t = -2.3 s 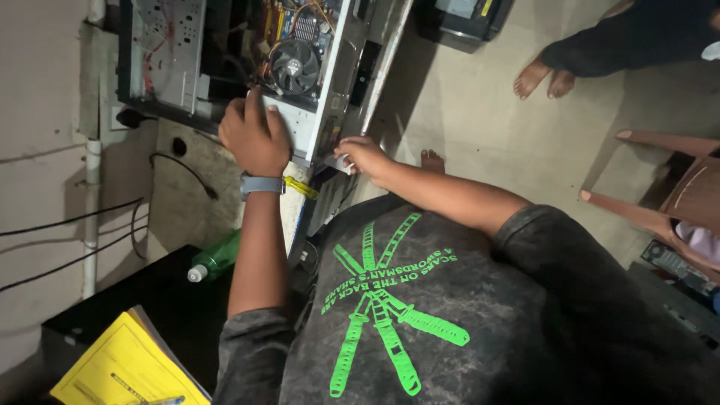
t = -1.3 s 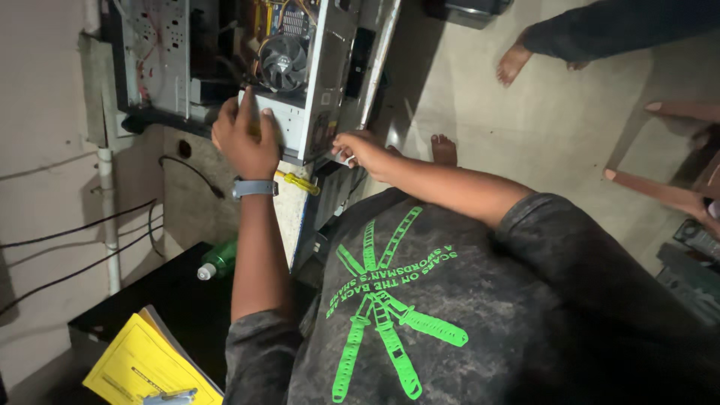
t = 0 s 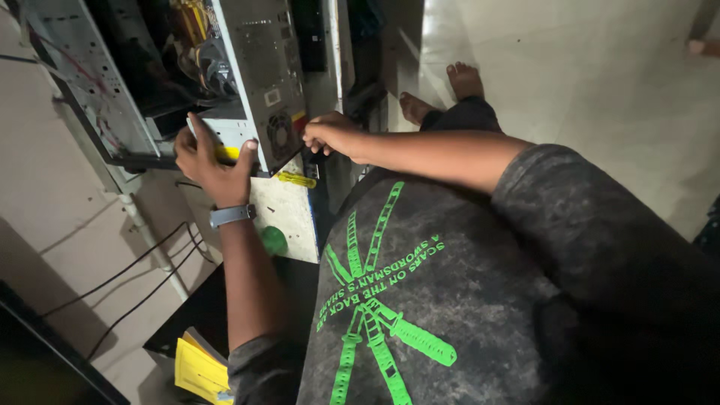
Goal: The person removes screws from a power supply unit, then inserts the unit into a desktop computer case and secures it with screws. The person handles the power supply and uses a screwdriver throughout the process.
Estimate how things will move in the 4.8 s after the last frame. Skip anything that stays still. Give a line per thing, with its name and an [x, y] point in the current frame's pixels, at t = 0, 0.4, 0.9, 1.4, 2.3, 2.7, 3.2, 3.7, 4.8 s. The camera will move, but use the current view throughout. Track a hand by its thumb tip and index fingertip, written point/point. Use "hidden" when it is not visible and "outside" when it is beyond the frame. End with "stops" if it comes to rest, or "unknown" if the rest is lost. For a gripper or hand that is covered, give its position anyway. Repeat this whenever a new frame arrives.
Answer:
grey metal power supply unit: [238, 137] [237, 139] [236, 135] [236, 143] [235, 142] [236, 145] [230, 142] [249, 131] [272, 109]
left hand: [260, 143]/[192, 115] [258, 146]/[191, 119] [248, 143]/[191, 121] [247, 146]/[194, 125] [248, 151]/[195, 128] [267, 153]/[202, 129] [258, 144]/[198, 126] [282, 131]/[221, 115] [304, 112]/[252, 99]
right hand: [306, 132]/[308, 140] [303, 132]/[307, 140] [302, 135]/[307, 143] [303, 138]/[306, 148] [303, 137]/[307, 147] [304, 137]/[307, 147] [300, 142]/[302, 145] [326, 203]/[325, 189] [324, 189]/[323, 182]

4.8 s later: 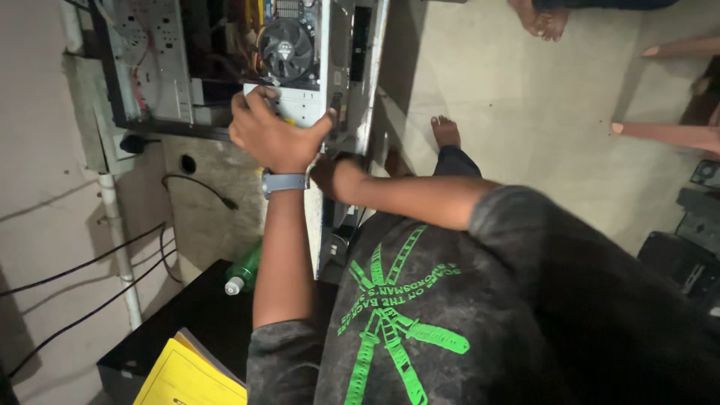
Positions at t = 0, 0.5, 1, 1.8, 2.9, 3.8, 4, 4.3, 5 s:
long yellow screwdriver: hidden [432, 164] [433, 125] [415, 128] [411, 135] [404, 139] [404, 134] [405, 126] [408, 129]
grey metal power supply unit: [291, 107] [281, 106] [281, 112] [281, 121] [280, 125] [279, 129] [278, 125] [279, 124] [285, 128]
left hand: [325, 110]/[270, 95] [315, 110]/[260, 98] [311, 119]/[259, 108] [310, 127]/[258, 115] [311, 132]/[261, 120] [308, 133]/[255, 121] [308, 130]/[254, 119] [310, 129]/[255, 117] [315, 132]/[260, 119]
right hand: [326, 184]/[324, 177] [481, 182]/[488, 167] [502, 163]/[512, 138] [481, 159]/[489, 132] [474, 166]/[480, 141] [468, 169]/[474, 146] [469, 165]/[472, 146] [474, 150]/[465, 138] [471, 158]/[471, 145]

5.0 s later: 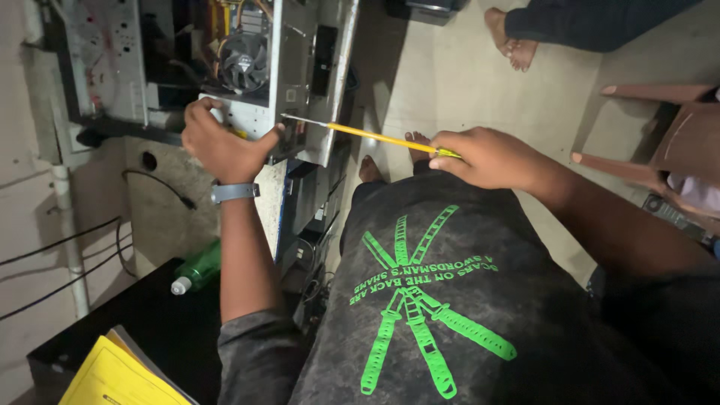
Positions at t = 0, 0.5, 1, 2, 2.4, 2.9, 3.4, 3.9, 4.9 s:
long yellow screwdriver: [376, 136] [381, 147] [355, 152] [332, 88] [302, 80] [282, 74] [269, 75] [299, 66] [323, 53]
grey metal power supply unit: [243, 117] [239, 112] [406, 86] [406, 86] [406, 86] [384, 66] [373, 64] [425, 63] [452, 62]
left hand: [275, 123]/[215, 104] [277, 122]/[200, 82] [336, 169]/[340, 128] [341, 64]/[333, 55] [311, 60]/[305, 54] [292, 58]/[291, 50] [280, 65]/[279, 54] [358, 60]/[305, 42] [390, 80]/[306, 30]
right hand: [433, 167]/[433, 154] [440, 190]/[435, 182] [424, 203]/[416, 188] [403, 111]/[395, 111] [391, 85]/[385, 99] [385, 82]/[385, 106] [381, 84]/[380, 104] [387, 81]/[373, 95] [365, 82]/[360, 95]

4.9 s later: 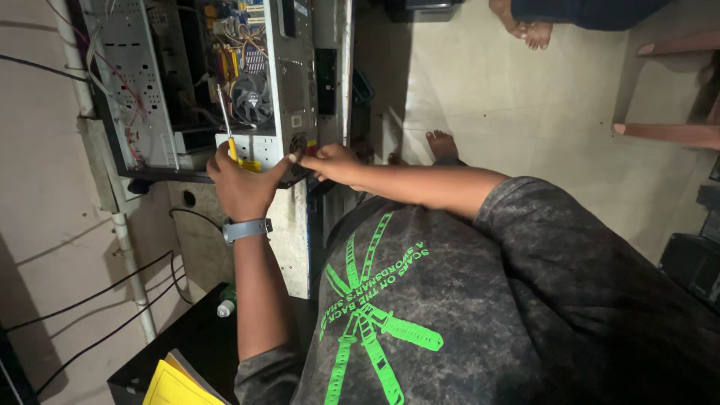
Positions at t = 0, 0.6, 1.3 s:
left hand: [291, 158]/[223, 144] [288, 157]/[220, 145] [287, 165]/[227, 162]
right hand: [300, 160]/[310, 168] [297, 158]/[310, 171] [289, 141]/[294, 138]

